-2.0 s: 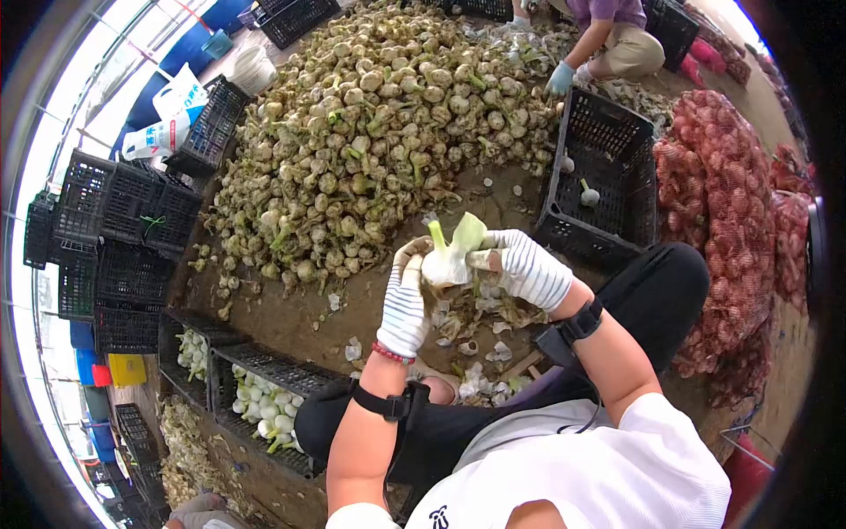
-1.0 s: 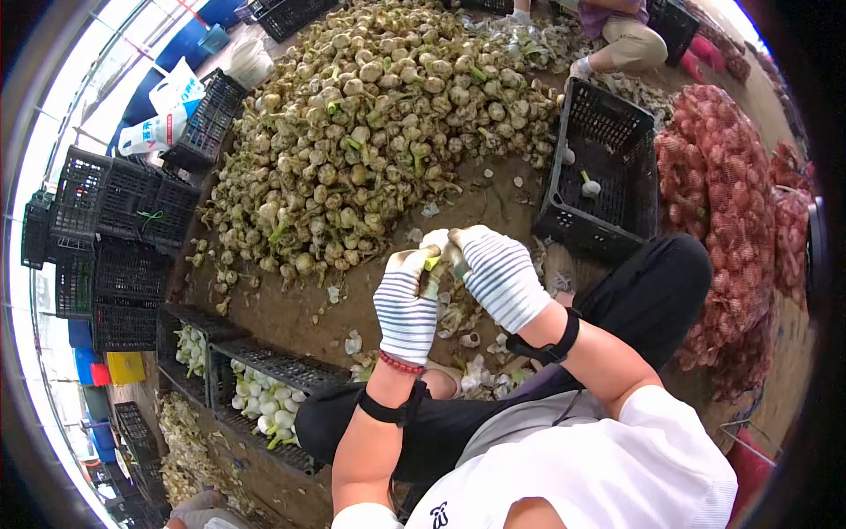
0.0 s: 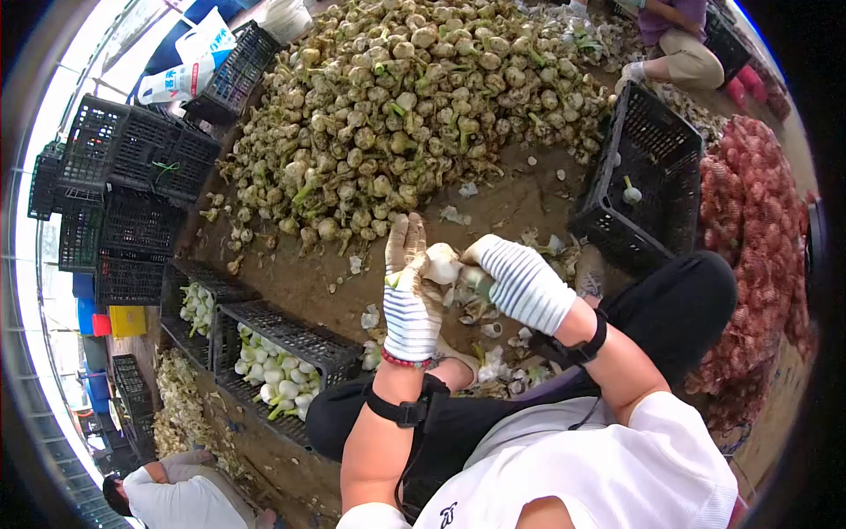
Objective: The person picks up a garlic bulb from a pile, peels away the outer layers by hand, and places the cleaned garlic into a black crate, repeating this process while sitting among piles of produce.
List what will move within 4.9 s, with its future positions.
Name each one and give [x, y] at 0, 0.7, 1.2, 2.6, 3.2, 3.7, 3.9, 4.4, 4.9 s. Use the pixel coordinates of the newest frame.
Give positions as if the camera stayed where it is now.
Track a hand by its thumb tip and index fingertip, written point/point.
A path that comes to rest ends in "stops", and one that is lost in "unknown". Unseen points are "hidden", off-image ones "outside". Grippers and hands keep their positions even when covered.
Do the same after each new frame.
garlic bulb with green stem: [442, 263] [422, 264] [441, 258] [479, 296] [488, 298] [488, 305] [491, 303] [492, 294] [498, 299]
garlic bulb with green stem: hidden hidden [466, 185] [477, 242] [499, 256] [493, 252] [494, 251] [498, 252] [506, 253]
left hand: [423, 257]/[403, 217] [401, 236]/[407, 228] [428, 222]/[428, 219] [497, 262]/[464, 225] [478, 241]/[495, 240] [491, 259]/[480, 234] [489, 258]/[480, 232] [513, 273]/[477, 221] [520, 275]/[486, 230]
right hand: [474, 273]/[469, 256] [484, 159]/[494, 155] [469, 195]/[471, 171] [503, 225]/[486, 208] [540, 244]/[517, 242] [524, 234]/[505, 220] [510, 232]/[496, 219] [531, 241]/[511, 223] [542, 236]/[524, 222]

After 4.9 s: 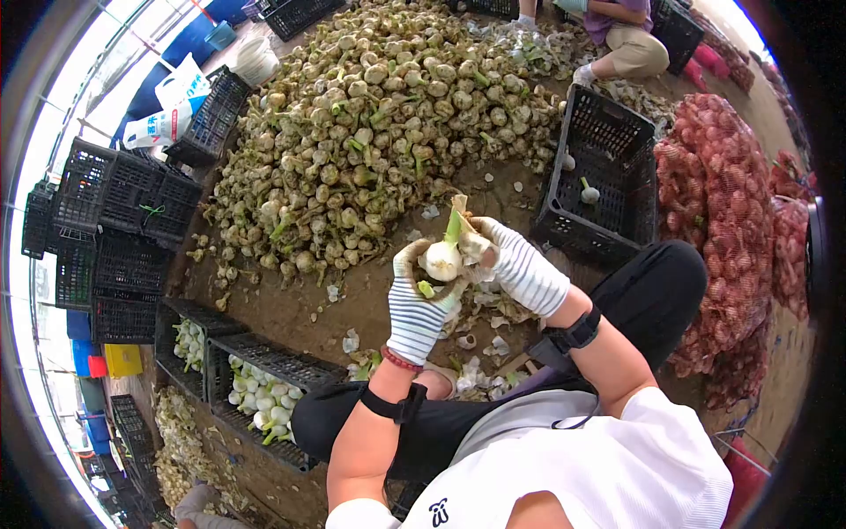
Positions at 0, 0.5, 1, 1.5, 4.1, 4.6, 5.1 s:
garlic bulb with green stem: [444, 303] [428, 317] [416, 305] [418, 305] hidden hidden hidden
garlic bulb with green stem: [443, 261] [414, 268] [412, 270] [414, 270] [303, 394] [333, 408] [343, 414]
left hand: [462, 279]/[425, 243] [437, 284]/[402, 251] [431, 285]/[396, 254] [433, 283]/[398, 254] [297, 443]/[290, 446] [301, 438]/[322, 431] [338, 414]/[329, 409]
right hand: [467, 239]/[454, 230] [484, 275]/[474, 251] [435, 261]/[428, 247] [437, 258]/[439, 253] [317, 322]/[299, 328] [352, 379]/[321, 379] [376, 403]/[346, 400]

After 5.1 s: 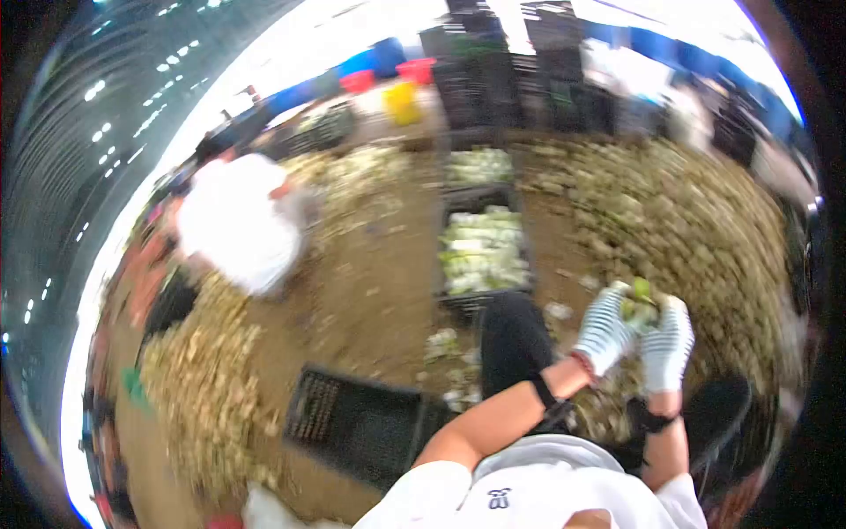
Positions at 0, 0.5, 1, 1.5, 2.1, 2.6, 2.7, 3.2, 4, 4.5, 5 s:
garlic bulb with green stem: hidden [676, 327] [668, 350] [664, 363] [672, 354] [645, 336] [640, 333] [599, 305] [505, 262] hidden hidden
garlic bulb with green stem: [640, 304] [686, 328] [682, 340] [687, 340] [691, 342] [670, 337] [665, 335] [623, 296] [521, 252] hidden hidden
left hand: [642, 300]/[636, 294] [684, 328]/[686, 318] [681, 331]/[680, 324] [676, 345]/[689, 324] [682, 330]/[685, 324] [655, 313]/[665, 309] [650, 312]/[659, 307] [603, 286]/[614, 292] [500, 243]/[509, 243] [554, 174]/[559, 183] [646, 298]/[648, 300]
right hand: [658, 322]/[660, 301] [696, 331]/[697, 331] [700, 351]/[701, 351] [693, 341]/[695, 333] [694, 364]/[693, 360] [688, 377]/[688, 367] [692, 364]/[694, 342] [672, 331]/[665, 323] [627, 335]/[624, 332] [632, 363]/[633, 363] [668, 343]/[668, 336]

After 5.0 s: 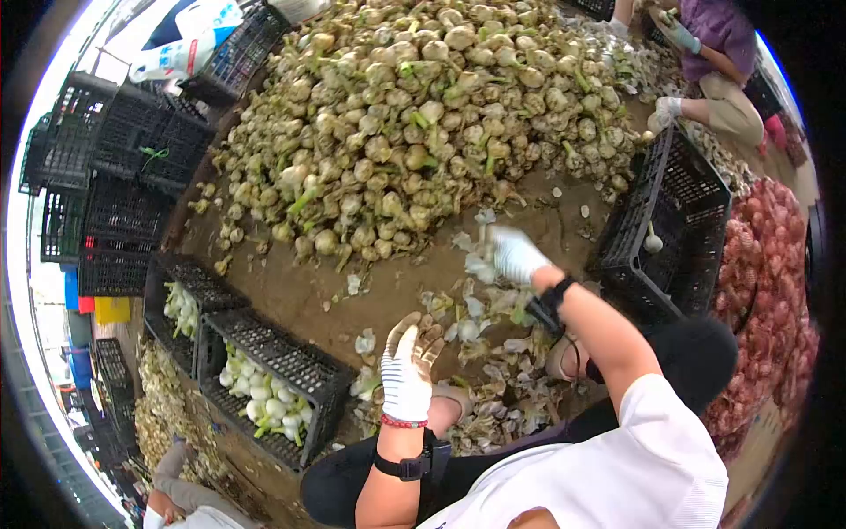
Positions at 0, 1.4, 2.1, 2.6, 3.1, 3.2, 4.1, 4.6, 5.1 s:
garlic bulb with green stem: hidden [511, 370] [527, 351] [544, 340] [539, 340] [543, 342] [535, 326] [468, 320] [468, 325]
garlic bulb with green stem: hidden hidden hidden hidden hidden hidden hidden [509, 189] [492, 233]
left hand: [410, 330]/[417, 318] [526, 386]/[490, 354] [535, 369]/[504, 328] [519, 326]/[522, 308] [520, 340]/[518, 335] [523, 344]/[521, 338] [515, 337]/[513, 321] [439, 310]/[450, 302] [471, 301]/[453, 278]
right hand: [494, 249]/[486, 240] [543, 364]/[519, 347] [572, 339]/[549, 323] [573, 350]/[559, 334] [569, 312]/[559, 300] [564, 311]/[560, 297] [563, 328]/[560, 319] [526, 230]/[527, 216] [504, 242]/[500, 230]

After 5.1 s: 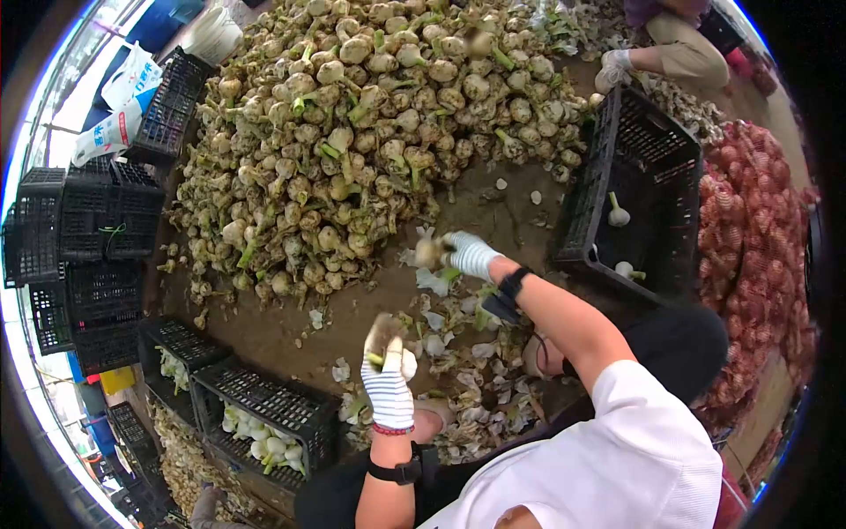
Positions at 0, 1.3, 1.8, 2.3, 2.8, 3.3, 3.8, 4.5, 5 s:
garlic bulb with green stem: [404, 364] [428, 431] [443, 437] [425, 429] [399, 447] [360, 446] hidden hidden hidden
garlic bulb with green stem: [428, 251] [445, 426] [453, 417] [469, 401] [447, 436] [343, 425] hidden hidden hidden
left hand: [401, 341]/[382, 318] [456, 417]/[420, 385] [421, 412]/[429, 381] [441, 402]/[427, 388] [420, 429]/[416, 421] [328, 434]/[333, 419] [274, 438]/[279, 430] [340, 379]/[347, 365] [404, 403]/[366, 341]
right hand: [445, 257]/[441, 243] [456, 407]/[443, 387] [471, 388]/[457, 384] [485, 404]/[467, 394] [517, 322]/[505, 313] [432, 423]/[413, 401] [396, 398]/[380, 385] [432, 213]/[439, 191] [427, 336]/[404, 314]

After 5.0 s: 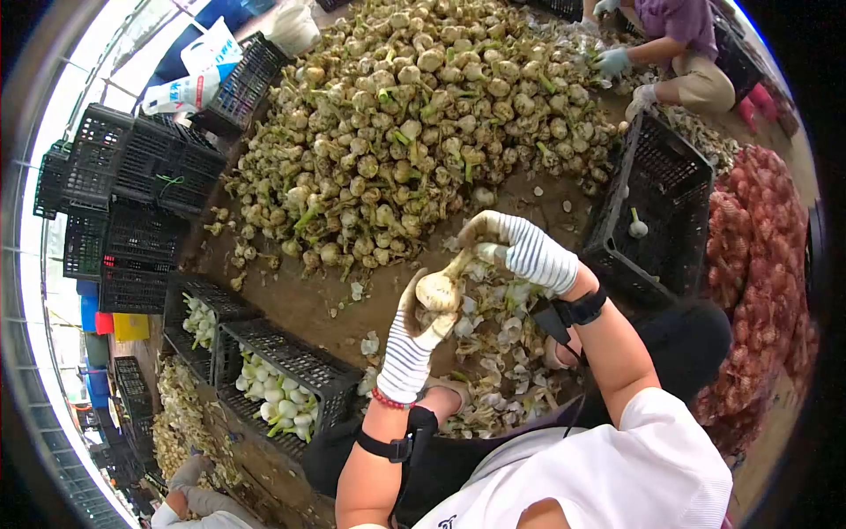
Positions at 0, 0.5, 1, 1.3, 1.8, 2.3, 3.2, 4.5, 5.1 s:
garlic bulb with long green stem: [438, 291] [465, 326] [474, 313] [476, 311] [479, 307] [501, 336] [461, 332] [419, 345] [339, 354]
left hand: [452, 314]/[423, 270] [482, 338]/[447, 308] [493, 340]/[455, 289] [460, 312]/[485, 293] [453, 302]/[466, 285] [467, 342]/[465, 328] [423, 354]/[412, 369] [389, 369]/[379, 381] [315, 389]/[315, 388]
right hand: [480, 250]/[463, 235] [481, 301]/[462, 288] [506, 297]/[489, 290] [523, 307]/[504, 306] [513, 305]/[497, 293] [532, 288]/[525, 273] [511, 336]/[488, 304] [446, 345]/[440, 331] [456, 304]/[460, 296]

